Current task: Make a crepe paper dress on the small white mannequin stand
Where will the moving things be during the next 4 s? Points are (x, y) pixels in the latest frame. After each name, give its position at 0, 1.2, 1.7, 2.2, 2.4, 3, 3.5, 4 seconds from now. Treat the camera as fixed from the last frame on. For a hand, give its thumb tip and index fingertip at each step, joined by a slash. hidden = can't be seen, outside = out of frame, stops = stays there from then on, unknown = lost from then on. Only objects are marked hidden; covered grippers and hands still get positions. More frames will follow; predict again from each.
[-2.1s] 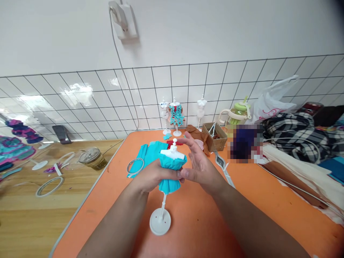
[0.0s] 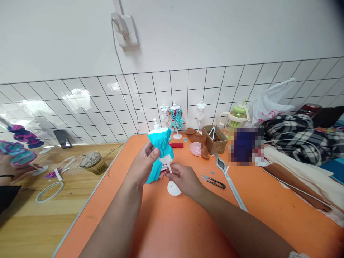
white mannequin stand with turquoise paper bodice: (162, 145) (170, 150) (174, 153) (175, 153) (183, 152) (174, 155) (171, 160) (187, 143)
turquoise crepe paper sheet: (154, 173) (154, 173) (154, 173) (154, 173) (154, 173) hidden hidden (155, 158)
left hand: (161, 148)/(167, 139) (166, 150)/(160, 134) (172, 149)/(166, 138) (169, 148)/(166, 144) (166, 151)/(163, 133) (176, 156)/(163, 134) (181, 160)/(163, 133) (164, 164)/(165, 163)
right hand: (167, 175)/(166, 176) (170, 173)/(172, 176) (170, 173)/(170, 176) (171, 172)/(170, 175) (173, 170)/(168, 171) (169, 176)/(164, 179) (171, 178)/(165, 177) (184, 161)/(181, 161)

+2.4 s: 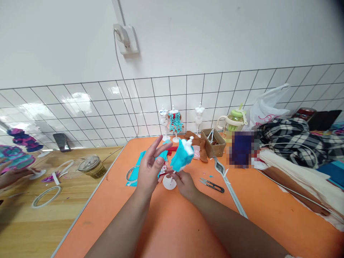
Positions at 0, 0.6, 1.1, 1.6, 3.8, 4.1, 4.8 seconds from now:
white mannequin stand with turquoise paper bodice: (182, 156) (172, 159) (170, 163) (186, 147) stops
pink crepe skirt with red stripe: hidden hidden hidden hidden (157, 180) (159, 168) (173, 178)
turquoise crepe paper sheet: (141, 166) hidden hidden (154, 161) hidden hidden (151, 165)
left hand: (164, 155)/(161, 137) (175, 160)/(162, 137) (179, 163)/(161, 136) (163, 167)/(164, 167) unknown
right hand: (172, 173)/(167, 175) (168, 180)/(163, 182) (169, 181)/(163, 180) (183, 164)/(180, 164) (160, 183)/(158, 172) (163, 177)/(163, 177) (183, 183)/(181, 183)

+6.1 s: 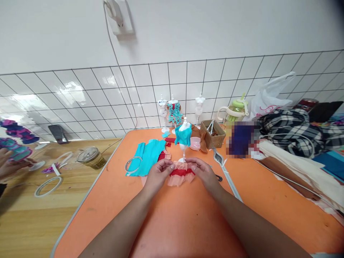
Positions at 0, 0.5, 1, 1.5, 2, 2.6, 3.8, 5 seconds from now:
white mannequin stand with turquoise paper bodice: (184, 135) (184, 135) (184, 135) (184, 135) (184, 135) (184, 135) (184, 135) (185, 123)
pink crepe skirt with red stripe: (181, 174) (185, 182) (183, 186) (182, 179) (185, 182) (183, 178) (184, 186) (208, 166)
left hand: (175, 165)/(174, 166) (179, 169)/(180, 166) (179, 169)/(181, 168) (179, 186)/(175, 166) (179, 171)/(180, 172) (174, 165)/(170, 159) (178, 176)/(178, 174) (180, 145)/(179, 135)
right hand: (190, 166)/(186, 161) (187, 168)/(186, 166) (188, 176)/(186, 174) (191, 171)/(191, 172) (187, 178)/(185, 168) (191, 168)/(189, 165) (186, 171)/(180, 164) (212, 147)/(209, 147)

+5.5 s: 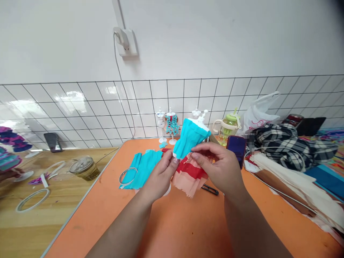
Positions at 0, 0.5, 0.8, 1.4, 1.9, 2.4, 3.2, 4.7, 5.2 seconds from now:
white mannequin stand with turquoise paper bodice: (189, 140) (193, 141) (190, 141) (181, 138) (187, 143) (189, 144) (187, 141) (185, 153) (192, 164)
pink crepe skirt with red stripe: (190, 174) (192, 172) (189, 172) (178, 165) (183, 172) (182, 182) (182, 178) (180, 181) (185, 191)
left hand: (180, 159)/(185, 153) (186, 166)/(187, 151) (183, 161)/(185, 153) (167, 153)/(176, 152) (171, 156)/(184, 155) (175, 159)/(186, 167) (174, 157)/(188, 160) (175, 161)/(178, 165) (182, 172)/(183, 174)
right hand: (194, 154)/(193, 151) (195, 150)/(209, 154) (192, 152)/(206, 156) (196, 155)/(193, 144) (197, 157)/(197, 154) (202, 157)/(200, 158) (199, 163)/(198, 163) (190, 166)/(182, 152) (197, 181)/(188, 172)

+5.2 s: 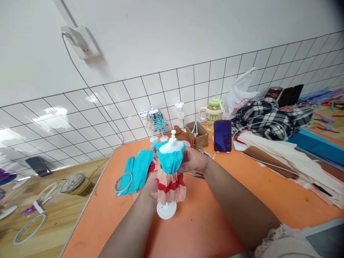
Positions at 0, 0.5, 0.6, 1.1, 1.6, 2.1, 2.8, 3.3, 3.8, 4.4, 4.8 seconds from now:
white mannequin stand with turquoise paper bodice: (171, 161) (174, 162) (173, 159) (175, 140) (173, 137) (162, 149) (165, 142) (178, 129) (179, 129) (171, 138) (164, 149)
pink crepe skirt with red stripe: (171, 187) (174, 191) (173, 188) (175, 161) (168, 159) (162, 171) (163, 165) (176, 155) (177, 155) (167, 157) (159, 166)
left hand: (168, 169)/(170, 170) (171, 170)/(172, 177) (171, 170)/(172, 175) (156, 153)/(166, 153) (163, 161)/(162, 147) (162, 159)/(157, 152) (163, 157)/(160, 149) (167, 171)/(165, 163) (157, 160)/(168, 170) (166, 183)/(173, 180) (159, 191)/(165, 191)

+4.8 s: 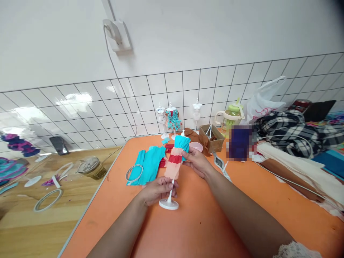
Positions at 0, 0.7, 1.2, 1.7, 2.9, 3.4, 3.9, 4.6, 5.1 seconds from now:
white mannequin stand with turquoise paper bodice: (181, 145) (179, 142) (189, 149) (177, 136) (177, 139) (178, 139) (165, 143) (176, 150) (186, 148)
pink crepe skirt with red stripe: (175, 161) (180, 162) (182, 170) (170, 158) (174, 156) (173, 156) (173, 154) (182, 163) (177, 158)
left hand: (173, 186)/(177, 187) (171, 186)/(179, 189) (176, 189)/(184, 193) (169, 176)/(170, 182) (167, 173)/(166, 171) (168, 173)/(168, 173) (172, 173)/(174, 179) (175, 179)/(175, 190) (171, 180)/(167, 178)
right hand: (182, 152)/(180, 150) (188, 148)/(184, 143) (187, 155)/(186, 149) (192, 149)/(186, 138) (183, 150)/(180, 146) (190, 144)/(185, 145) (176, 187)/(171, 177) (188, 151)/(192, 148) (209, 148)/(211, 153)

